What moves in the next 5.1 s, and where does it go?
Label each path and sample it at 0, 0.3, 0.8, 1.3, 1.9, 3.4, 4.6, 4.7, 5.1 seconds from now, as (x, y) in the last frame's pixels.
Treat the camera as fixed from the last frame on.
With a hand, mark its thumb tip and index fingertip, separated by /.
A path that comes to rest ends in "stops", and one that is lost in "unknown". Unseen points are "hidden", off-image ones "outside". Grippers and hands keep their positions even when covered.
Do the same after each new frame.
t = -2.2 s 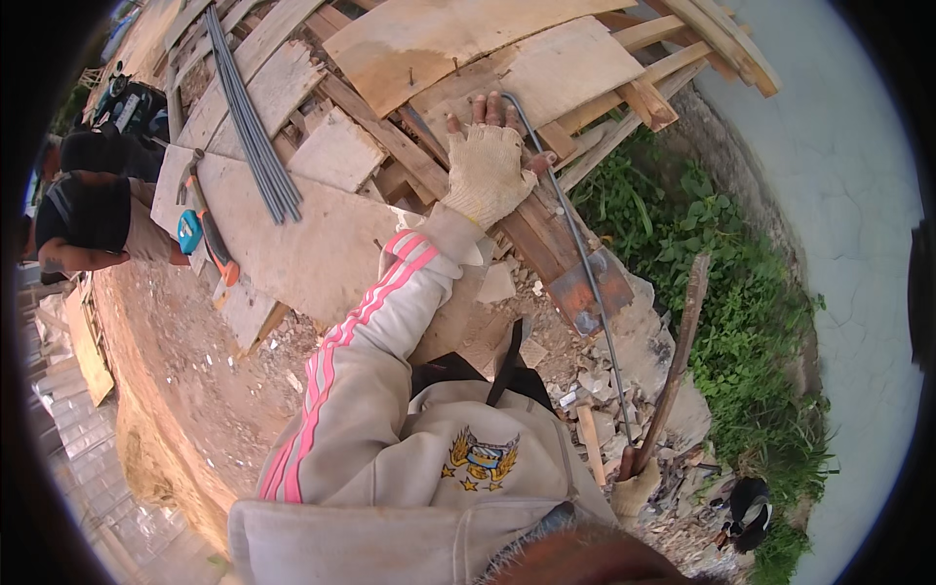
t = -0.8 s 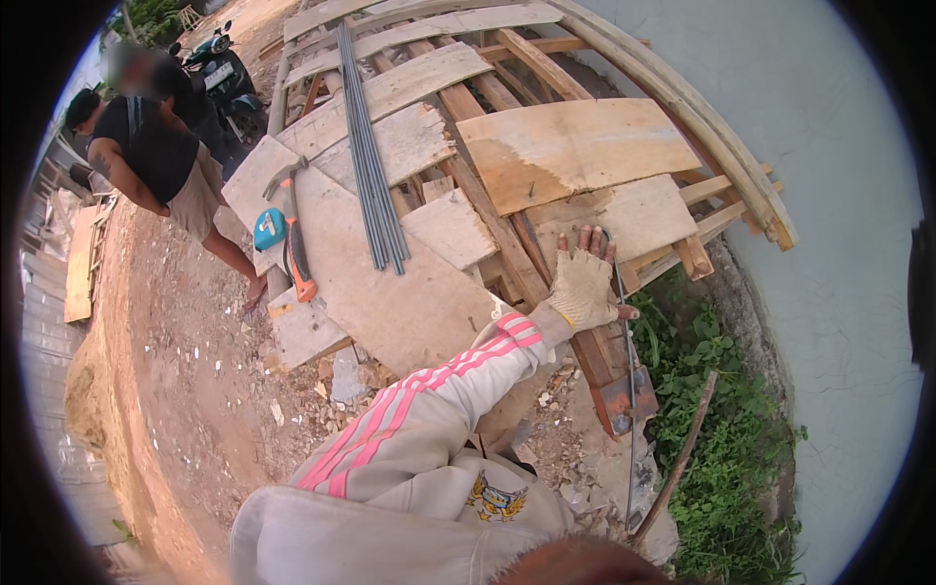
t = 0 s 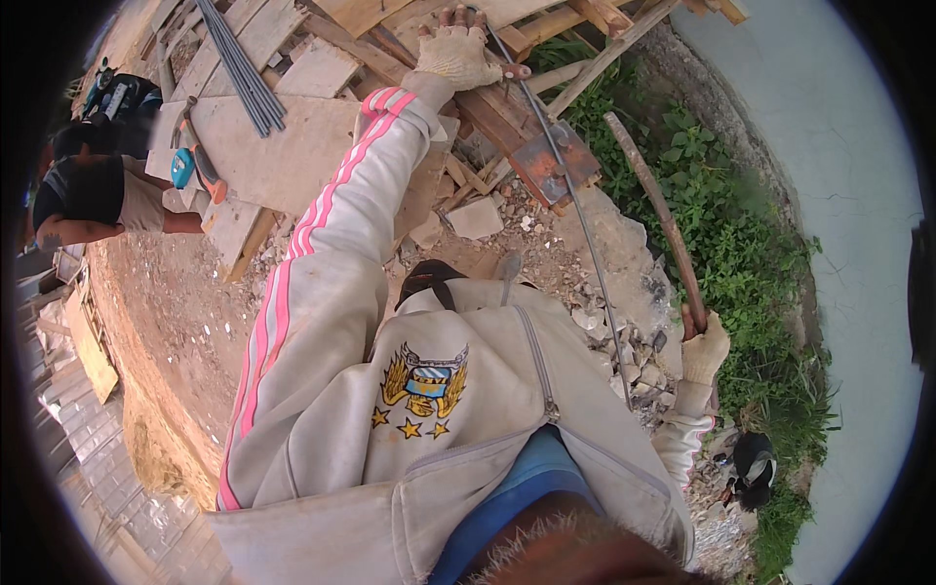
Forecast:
grey steel rod with hooked end: (572, 197) (569, 211) (575, 218) (575, 220) (580, 229) (550, 219) (542, 222) stops
rusty rebar bending wrench: (671, 234) (661, 264) (672, 247) (664, 228) (681, 234) (627, 291) (639, 296) (638, 297) (635, 317)
left hand: (514, 70)/(477, 11) (496, 80)/(456, 22) (497, 81)/(454, 21) (506, 79)/(456, 17) (503, 74)/(456, 22) (507, 63)/(478, 6) (502, 69)/(470, 21) (501, 67)/(473, 21) (505, 73)/(477, 29)
right hand: (688, 311)/(698, 324) (692, 312)/(708, 321) (716, 282)/(729, 288) (731, 265)/(735, 262) (729, 271)/(733, 260) (626, 395)/(635, 393) (637, 433)/(646, 428) (633, 434)/(640, 429) (614, 445)/(619, 446)

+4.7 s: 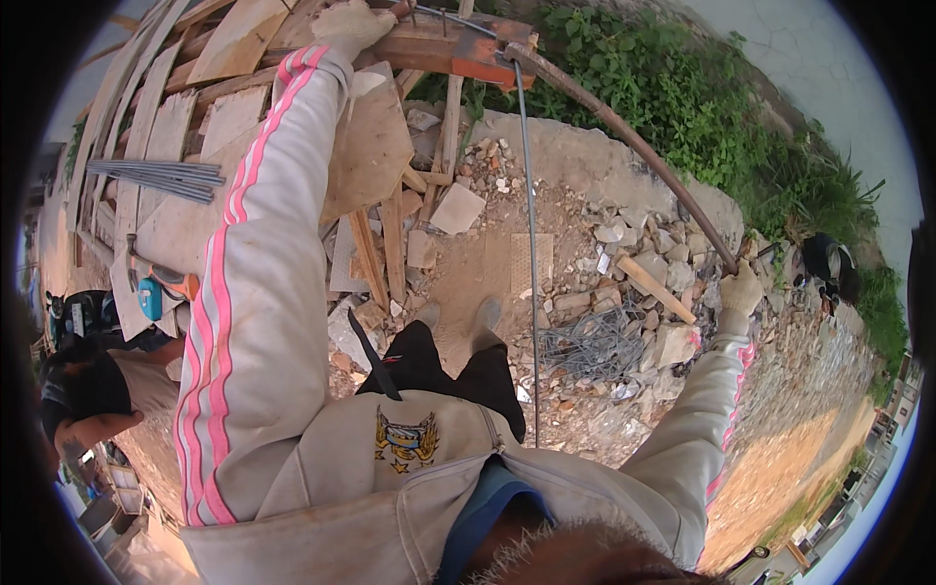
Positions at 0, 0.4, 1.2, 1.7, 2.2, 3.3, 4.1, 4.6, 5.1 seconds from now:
grey steel rod with hooked end: (524, 117) (528, 118) (512, 118) (498, 130) (478, 134) (500, 102) (504, 88) outside outside
rusty rebar bending wrench: (648, 151) (659, 167) (653, 205) (641, 226) (626, 232) (580, 179) (501, 143) (495, 99) (658, 71)
left hand: (401, 7)/outside (409, 6)/outside (406, 13)/outside (402, 17)/(374, 5) (397, 23)/(368, 8) (410, 17)/outside outside unknown
right hand: (732, 274)/(735, 266) (725, 295)/(730, 293) (674, 374)/(680, 373) (642, 394)/(648, 390) (608, 412)/(616, 404) (563, 220)/(587, 230) (469, 125)/(473, 131) (405, 112)/(402, 109) (610, 15)/(585, 32)

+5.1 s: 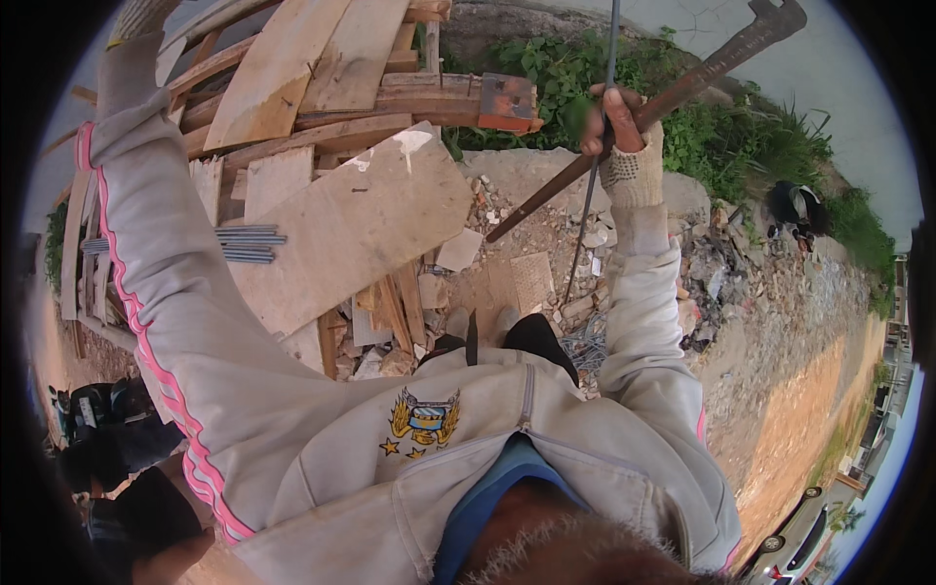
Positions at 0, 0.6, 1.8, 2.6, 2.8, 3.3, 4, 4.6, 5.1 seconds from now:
grey steel rod with hooked end: (611, 51) (530, 98) (518, 102) (445, 74) (440, 81) (430, 76) (432, 55) (493, 88) (495, 93)
rusty rebar bending wrench: (643, 117) (633, 135) (624, 121) (545, 79) (534, 82) (581, 96) (595, 101) (638, 135) (623, 120)
left hand: outside (415, 213)/(412, 208) (399, 230)/(397, 216) (341, 212)/(333, 209) (339, 212)/(328, 209) (331, 212)/(319, 213) (317, 201)/(306, 203) (385, 216)/(375, 220) (384, 220)/(373, 227)
right hand: (615, 89)/(592, 96) (620, 152)/(623, 161) (619, 144)/(624, 156) (546, 102)/(557, 111) (537, 103)/(546, 110) (581, 122)/(589, 128) (584, 120)/(593, 126) (631, 156)/(638, 162) (625, 142)/(635, 148)

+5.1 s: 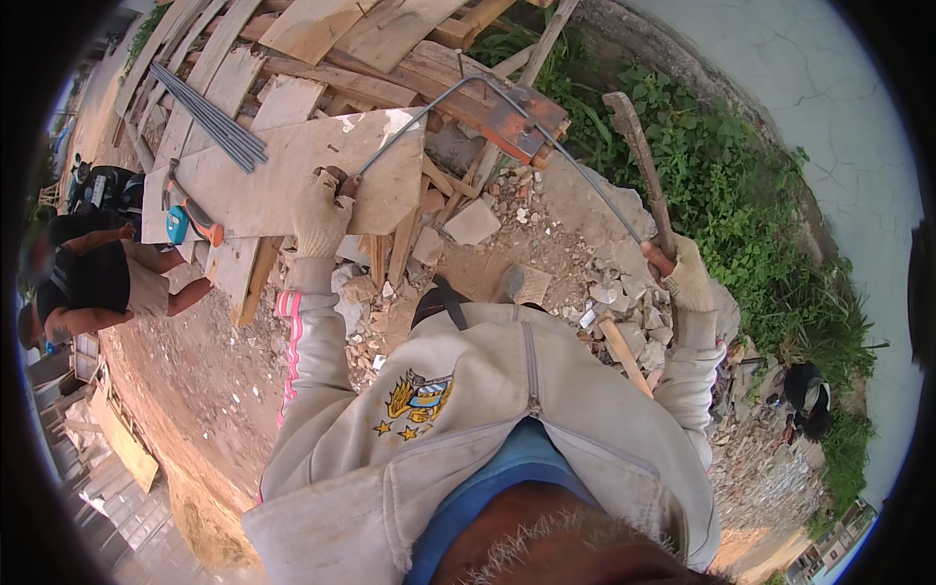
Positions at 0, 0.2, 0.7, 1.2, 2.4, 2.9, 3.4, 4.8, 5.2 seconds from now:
rusty rebar bending wrench: (661, 219) (660, 220) (664, 215) (658, 228) (655, 235) (657, 244) (678, 262) (661, 154) (661, 156)
left hand: (352, 182)/(341, 184) (352, 180)/(343, 180) (352, 183)/(344, 181) (347, 178)/(343, 172) (433, 115)/(430, 103) (435, 106)/(434, 96) (457, 101)/(455, 89) (437, 112)/(433, 103) (433, 108)/(430, 101)
right hand: (644, 244)/(654, 256) (642, 248)/(650, 259) (646, 247)/(653, 258) (636, 255)/(642, 266) (633, 259)/(638, 270) (637, 253)/(643, 266) (664, 268)/(681, 276) (669, 159)/(682, 156) (763, 193)/(762, 180)

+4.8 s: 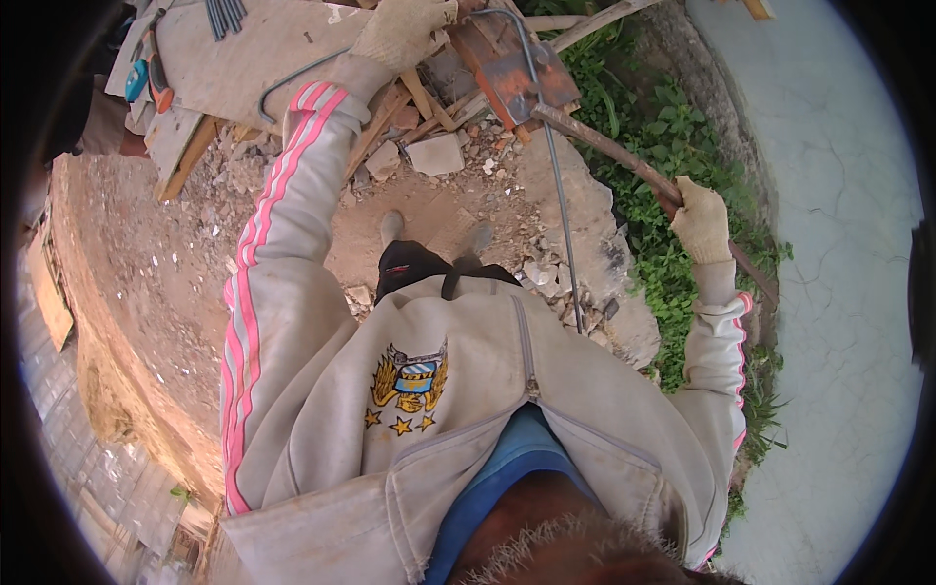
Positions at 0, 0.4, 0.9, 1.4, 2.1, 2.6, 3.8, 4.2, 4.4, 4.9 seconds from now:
grey steel rod with hooked end: (532, 73) (535, 82) (546, 106) (523, 112) (519, 122) (474, 121) (437, 101) (455, 104) (451, 115) (471, 103)
rusty rebar bending wrench: (658, 183) (656, 180) (638, 217) (640, 245) (599, 256) (558, 303) (498, 294) (512, 287) (506, 281) (494, 278)
left hand: (439, 34)/(440, 23) (437, 29)/(438, 20) (451, 18)/(451, 9) (421, 26)/(424, 1) (359, 84)/(368, 33) (371, 111)/(386, 60) (342, 163)/(375, 111) (334, 169)/(364, 125) (327, 165)/(358, 128) (327, 155)/(361, 128)
right hand: (664, 191)/(678, 197) (737, 269)/(743, 257) (669, 347)/(677, 339) (623, 386)/(638, 380) (567, 381)/(578, 378) (495, 407)/(509, 408) (415, 388)/(422, 398) (428, 387)/(436, 398) (423, 386)/(432, 393) (406, 381)/(415, 393)

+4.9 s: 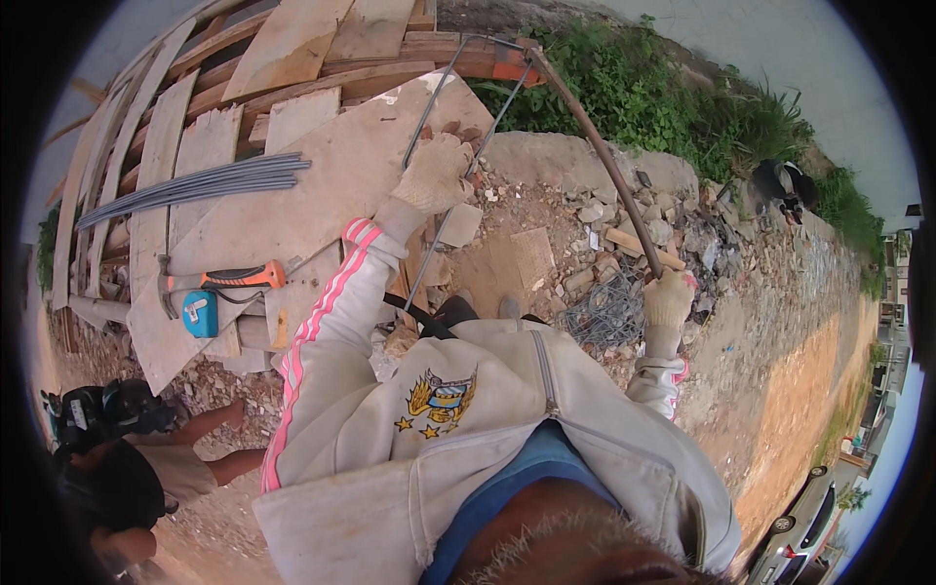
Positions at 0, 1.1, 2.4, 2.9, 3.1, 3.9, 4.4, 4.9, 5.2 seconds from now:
grey steel rod with hooked end: (529, 61) (534, 58) outside outside (524, 54) (528, 48) (543, 46) (573, 30) (571, 29)
rusty rebar bending wrench: (608, 161) (530, 172) (644, 140) (786, 70) (763, 68) outside outside outside outside
left hand: (470, 184)/(474, 147) (426, 116)/(419, 96) (554, 101)/(583, 72) outside outside outside outside outside outside
right hand: (651, 275)/(662, 276) (504, 193)/(496, 201) (613, 164)/(606, 166) (761, 87)/(759, 93) (730, 61)/(722, 65) outside outside outside outside

